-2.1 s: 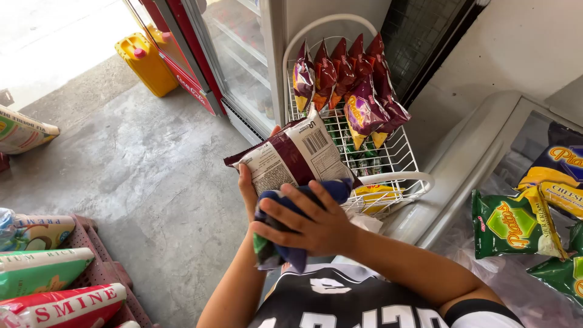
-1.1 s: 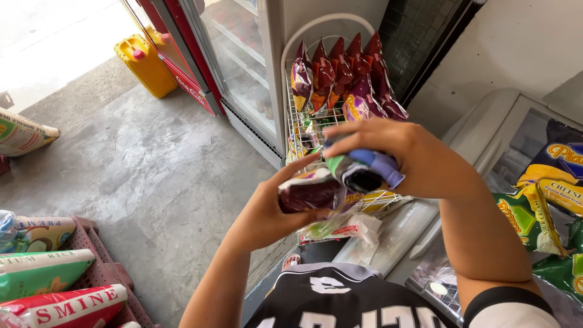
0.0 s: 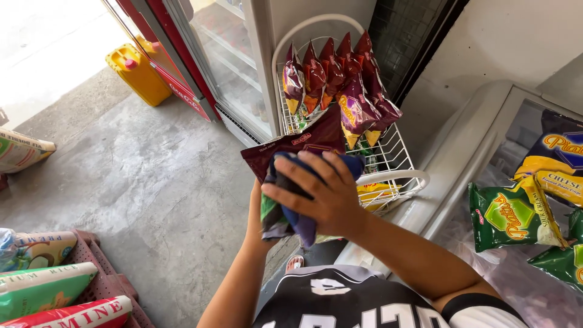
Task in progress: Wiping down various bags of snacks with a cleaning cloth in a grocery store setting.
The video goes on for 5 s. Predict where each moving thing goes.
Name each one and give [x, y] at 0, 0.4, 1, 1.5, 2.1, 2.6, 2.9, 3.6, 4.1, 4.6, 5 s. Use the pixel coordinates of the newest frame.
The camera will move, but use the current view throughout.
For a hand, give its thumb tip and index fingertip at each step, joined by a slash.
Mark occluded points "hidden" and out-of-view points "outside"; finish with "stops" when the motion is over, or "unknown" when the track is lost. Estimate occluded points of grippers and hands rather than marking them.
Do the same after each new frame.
blue, green and black cleaning cloth: [301, 196] [304, 198] [299, 219] [303, 207] [298, 203] [316, 188] [319, 195] [337, 158] [335, 183] [369, 159] [315, 219]
maroon Piattos snack bag: [296, 159] [286, 152] [285, 149] [304, 161] [303, 158] [294, 166] [295, 163] [296, 183] [299, 169] [303, 162] [287, 158]
left hand: [295, 192]/[285, 168] [277, 184]/[272, 168] [259, 182]/[269, 176] [275, 179]/[281, 164] [265, 188]/[289, 181] [267, 193]/[291, 189] [259, 190]/[291, 181] [267, 197]/[295, 199] [265, 190]/[295, 185] [270, 158]/[233, 142] [256, 170]/[281, 161]
right hand: [283, 206]/[263, 186] [282, 217]/[271, 191] [281, 243]/[265, 212] [280, 231]/[267, 195] [283, 218]/[259, 194] [285, 216]/[285, 163] [305, 204]/[284, 188] [322, 182]/[315, 131] [318, 183]/[301, 164] [338, 181]/[335, 159] [306, 232]/[285, 228]

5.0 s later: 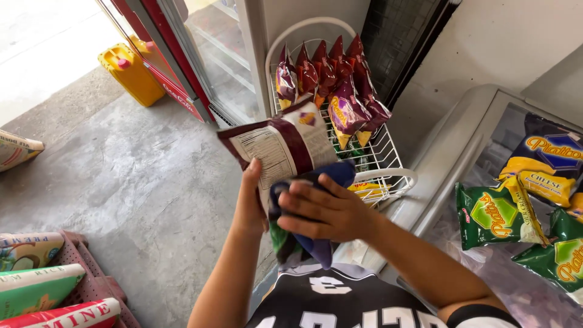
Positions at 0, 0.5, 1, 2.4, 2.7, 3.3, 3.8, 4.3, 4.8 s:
blue, green and black cleaning cloth: [308, 211] [304, 217] [302, 212] [318, 168] [300, 197] [322, 161] [349, 161] [309, 189] [303, 171]
maroon Piattos snack bag: [282, 153] [292, 171] [293, 168] [282, 190] [283, 171] [279, 184] [290, 172] [284, 139] [284, 162]
left hand: [251, 164]/[277, 156] [252, 153]/[289, 165] [260, 169]/[286, 172] [265, 191]/[274, 170] [261, 192]/[287, 190] [271, 201]/[274, 181] [272, 180]/[266, 155] [306, 202]/[255, 131] [271, 181]/[275, 164]
right hand: [299, 224]/[278, 220] [291, 236]/[265, 232] [291, 227]/[262, 217] [303, 186]/[293, 150] [285, 219]/[269, 193] [316, 176]/[307, 140] [318, 186]/[319, 160] [290, 209]/[294, 176] [297, 188]/[285, 154]

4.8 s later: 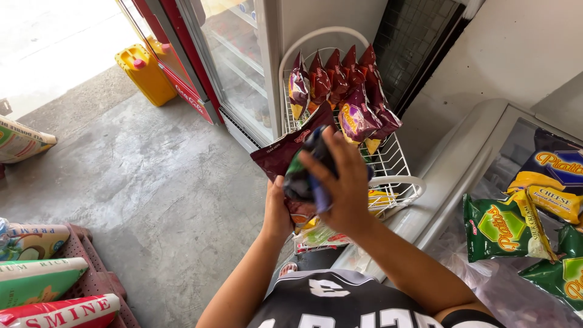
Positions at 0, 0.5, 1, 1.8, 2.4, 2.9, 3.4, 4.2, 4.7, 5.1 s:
blue, green and black cleaning cloth: [314, 171] [320, 156] [325, 148] [309, 212] [315, 210] [316, 209] [301, 200] [296, 154] [293, 133] [285, 151]
maroon Piattos snack bag: [293, 164] [297, 174] [304, 185] [311, 173] [303, 174] [293, 167] [298, 170] [279, 182] [264, 170] [253, 152]
left hand: [280, 182]/[284, 165] [272, 167]/[276, 151] [281, 167]/[290, 154] [282, 168]/[294, 155] [256, 169]/[283, 161] [259, 155]/[263, 142] [274, 175]/[298, 168] [259, 172]/[273, 159] [242, 151]/[259, 135] [224, 146]/[239, 133]
right hand: [307, 187]/[298, 153] [311, 179]/[309, 137] [321, 169]/[314, 130] [303, 248]/[276, 230] [313, 239]/[285, 223] [312, 225]/[288, 208] [289, 222]/[273, 194] [284, 183]/[281, 140] [286, 151]/[282, 117] [276, 168]/[277, 134]

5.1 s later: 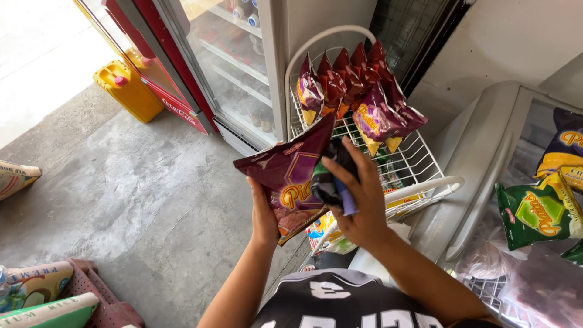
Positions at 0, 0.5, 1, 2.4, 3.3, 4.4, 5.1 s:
blue, green and black cleaning cloth: [335, 178] [317, 209] [345, 215] [363, 206] [350, 168] [321, 169] outside
maroon Piattos snack bag: [290, 178] [300, 160] [322, 162] [343, 143] [377, 129] stops
left hand: [261, 177]/[269, 157] [294, 188]/[254, 165] [307, 184]/[312, 172] [312, 134]/[325, 97] [362, 132]/[364, 97] [355, 135]/[358, 113] [418, 141]/[427, 122]
right hand: [328, 197]/[324, 160] [301, 235]/[284, 205] [327, 228]/[323, 218] [346, 182]/[361, 178] [373, 147]/[394, 151] [343, 148]/[368, 133] outside

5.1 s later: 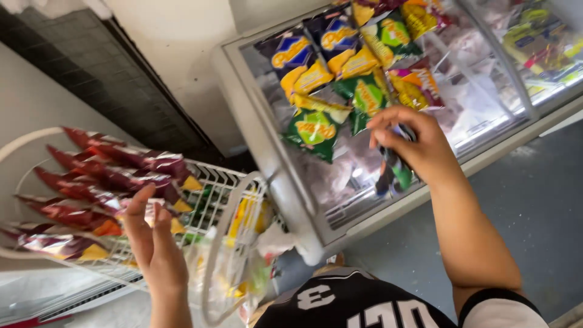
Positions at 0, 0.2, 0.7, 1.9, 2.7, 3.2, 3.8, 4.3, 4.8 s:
blue, green and black cleaning cloth: [394, 164] [415, 104] [435, 16] [409, 89] [281, 174] [237, 209] [253, 235] [295, 211] [319, 178]
maroon Piattos snack bag: [372, 7] [372, 7] [371, 6] [322, 131] [262, 200] [230, 190] [240, 182] [260, 167] [270, 168]
left hand: [162, 215]/[153, 191] [247, 206]/[244, 188] [372, 132]/[378, 116] [310, 136]/[297, 132] [252, 210]/[244, 202] [210, 229]/[230, 209] [198, 219]/[227, 187] [249, 206]/[244, 182] [241, 207]/[228, 175]
right hand: [375, 138]/[371, 129] [403, 80]/[402, 76] [397, 20]/[392, 8] [378, 139]/[368, 136] [281, 179]/[258, 162] [242, 215]/[209, 198] [253, 248]/[222, 241] [300, 226]/[270, 221] [319, 186]/[294, 187]

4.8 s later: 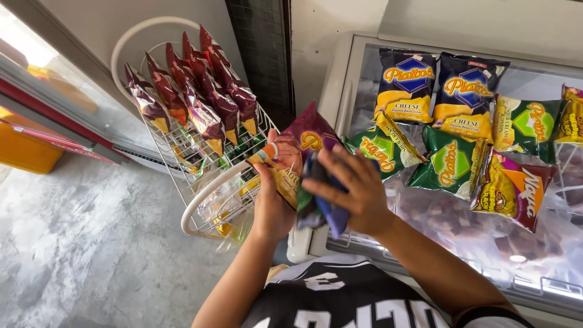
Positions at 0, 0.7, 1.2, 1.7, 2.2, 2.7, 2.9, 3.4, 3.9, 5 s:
blue, green and black cleaning cloth: [328, 191] [306, 192] [305, 183] [304, 192] [364, 161] [311, 213] [335, 150] [307, 153] [300, 177] [321, 179]
maroon Piattos snack bag: [299, 155] [309, 149] [313, 150] [308, 153] [300, 172] [297, 145] [299, 174] [294, 183] [302, 171] [274, 173]
left hand: [252, 167]/[264, 136] [249, 156]/[286, 140] [264, 163]/[293, 141] [264, 164]/[277, 131] [239, 166]/[261, 136] [286, 171]/[268, 127] [278, 181]/[299, 163] [271, 180]/[296, 166] [310, 216]/[300, 169] [284, 207]/[281, 183]
right hand: [323, 198]/[301, 183] [297, 203]/[277, 182] [294, 209]/[275, 176] [295, 220]/[277, 186] [334, 188]/[333, 156] [307, 230]/[293, 198] [324, 173]/[326, 126] [301, 181]/[294, 135] [301, 207]/[282, 164] [317, 207]/[310, 161]

